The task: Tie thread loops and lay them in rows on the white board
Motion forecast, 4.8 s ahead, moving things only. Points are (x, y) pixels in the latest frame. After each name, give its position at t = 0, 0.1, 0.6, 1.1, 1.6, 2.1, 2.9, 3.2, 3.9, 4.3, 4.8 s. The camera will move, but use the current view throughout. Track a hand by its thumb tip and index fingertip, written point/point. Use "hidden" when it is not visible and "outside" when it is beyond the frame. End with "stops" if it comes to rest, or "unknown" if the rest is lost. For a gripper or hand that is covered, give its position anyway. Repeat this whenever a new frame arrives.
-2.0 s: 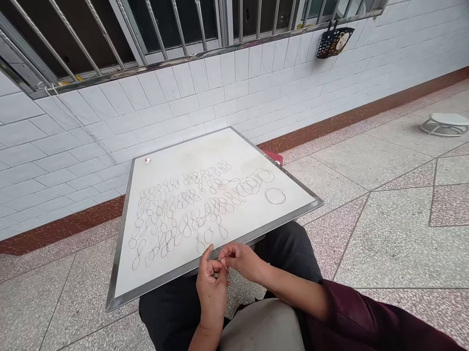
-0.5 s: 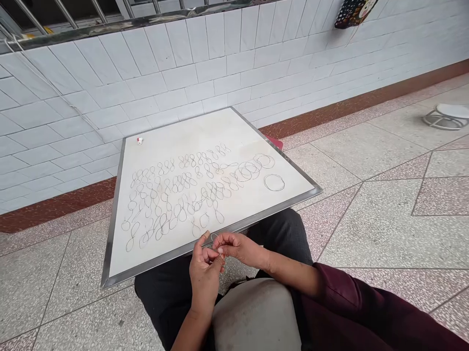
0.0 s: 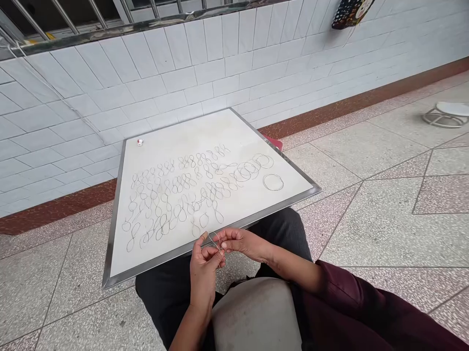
twisted thread loop: (213, 243) (214, 243) (216, 239) (229, 211) (230, 201) (230, 206) (224, 225) (223, 230) (222, 238) (223, 242) (225, 246)
left hand: (223, 247)/(207, 234) (224, 248)/(209, 234) (225, 245)/(213, 231) (217, 242)/(211, 233) (221, 243)/(217, 236) (221, 220)/(214, 214) (229, 234)/(224, 225) (227, 236)/(219, 226) (228, 242)/(218, 229) (233, 247)/(219, 230) (234, 254)/(219, 232)
right hand: (221, 246)/(215, 241) (221, 248)/(215, 242) (218, 240)/(218, 238) (229, 217)/(229, 213) (231, 208)/(230, 204) (234, 208)/(233, 204) (226, 225)/(227, 222) (223, 232)/(226, 227) (224, 240)/(227, 233) (225, 245)/(223, 240) (229, 251)/(226, 243)

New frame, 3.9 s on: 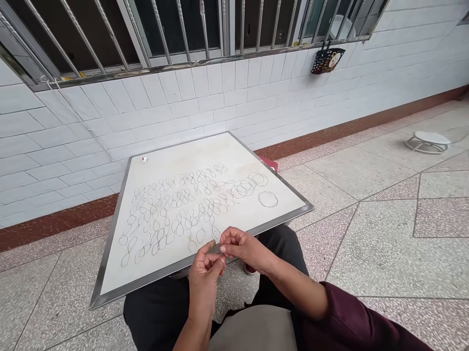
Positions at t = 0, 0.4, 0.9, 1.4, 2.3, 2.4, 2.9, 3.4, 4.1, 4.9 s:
twisted thread loop: (218, 250) (219, 254) (221, 258) (218, 263) (217, 258) (217, 258) (217, 255) (216, 258) stops
left hand: (224, 254)/(215, 242) (229, 259)/(216, 243) (230, 266)/(216, 246) (220, 266)/(218, 253) (217, 264)/(212, 252) (220, 264)/(214, 252) (221, 264)/(217, 250) (221, 266)/(217, 251) (221, 265)/(212, 250) (222, 267)/(213, 251)
right hand: (220, 249)/(223, 245) (221, 255)/(220, 252) (224, 262)/(222, 255) (221, 266)/(219, 259) (218, 261)/(218, 254) (219, 261)/(218, 255) (219, 261)/(216, 257) (218, 266)/(214, 257) (220, 263)/(213, 264) (221, 264)/(217, 267)

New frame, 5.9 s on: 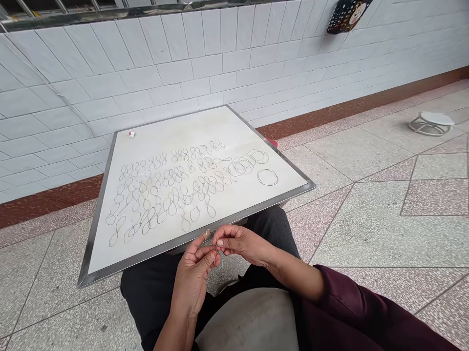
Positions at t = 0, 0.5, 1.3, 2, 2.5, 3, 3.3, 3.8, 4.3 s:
twisted thread loop: (215, 246) (216, 249) (212, 246) (206, 243) (209, 241) (208, 241) (210, 243) (213, 244) (214, 241)
left hand: (216, 249)/(209, 234) (216, 251)/(210, 235) (215, 249)/(208, 235) (213, 247)/(197, 232) (215, 248)/(205, 233) (214, 246)/(199, 231) (215, 247)/(200, 232) (219, 248)/(207, 232) (217, 249)/(205, 232)

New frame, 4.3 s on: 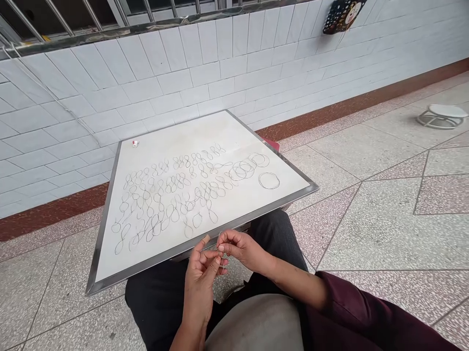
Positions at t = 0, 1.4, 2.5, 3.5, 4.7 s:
twisted thread loop: (216, 248) (219, 246) (223, 245) (223, 201) (228, 208)
left hand: (219, 255)/(208, 238) (221, 252)/(211, 237) (221, 255)/(212, 240) (232, 251)/(230, 242) (228, 248)/(224, 242)
right hand: (218, 247)/(220, 249) (220, 246)/(223, 249) (222, 245)/(222, 249) (219, 202)/(220, 203) (272, 186)/(269, 187)

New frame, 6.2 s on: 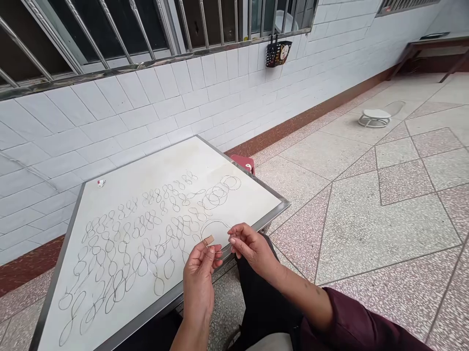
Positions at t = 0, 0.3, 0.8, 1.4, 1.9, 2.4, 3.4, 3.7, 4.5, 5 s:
round thread loop: (216, 235) (216, 236) (216, 242) (218, 243) (223, 241) (227, 230) (236, 213) stops
thin thread loop: hidden hidden hidden hidden hidden (221, 246) (209, 252) (208, 259) (193, 291) (202, 287)
left hand: (214, 245)/(212, 239) (210, 248)/(212, 243) (210, 249)/(210, 245) (208, 247)/(208, 242) (214, 247)/(209, 237) (211, 250)/(207, 242) (199, 256)/(196, 249) (195, 266)/(193, 257) (177, 297)/(177, 285) (189, 299)/(190, 284)
right hand: (230, 239)/(229, 233) (229, 240)/(229, 233) (229, 246)/(230, 237) (232, 241)/(229, 235) (234, 232)/(233, 234) (237, 231)/(238, 234) (238, 213)/(235, 213) (219, 257)/(219, 258) (203, 288)/(203, 286) (211, 277)/(209, 278)

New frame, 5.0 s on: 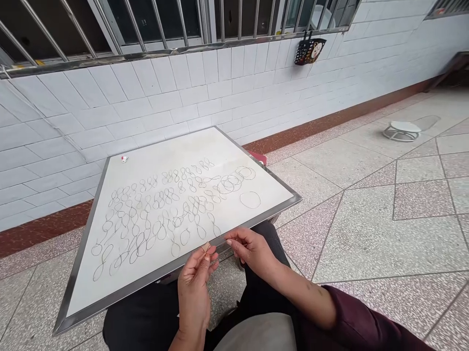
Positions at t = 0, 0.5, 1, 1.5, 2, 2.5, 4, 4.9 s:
thin thread loop: (219, 249) (214, 255) (215, 258) (214, 263) (216, 266) (217, 266) (206, 270) (202, 274)
left hand: (209, 254)/(208, 246) (208, 260)/(204, 250) (212, 266)/(210, 253) (217, 269)/(214, 253) (222, 279)/(220, 257) (222, 278)/(219, 257) (195, 270)/(187, 253) (194, 273)/(185, 257)
right hand: (227, 242)/(225, 243) (222, 253)/(217, 256) (221, 259)/(218, 263) (220, 270)/(218, 274) (222, 277)/(218, 281) (222, 277)/(218, 280) (216, 275)/(214, 260) (217, 279)/(205, 268)

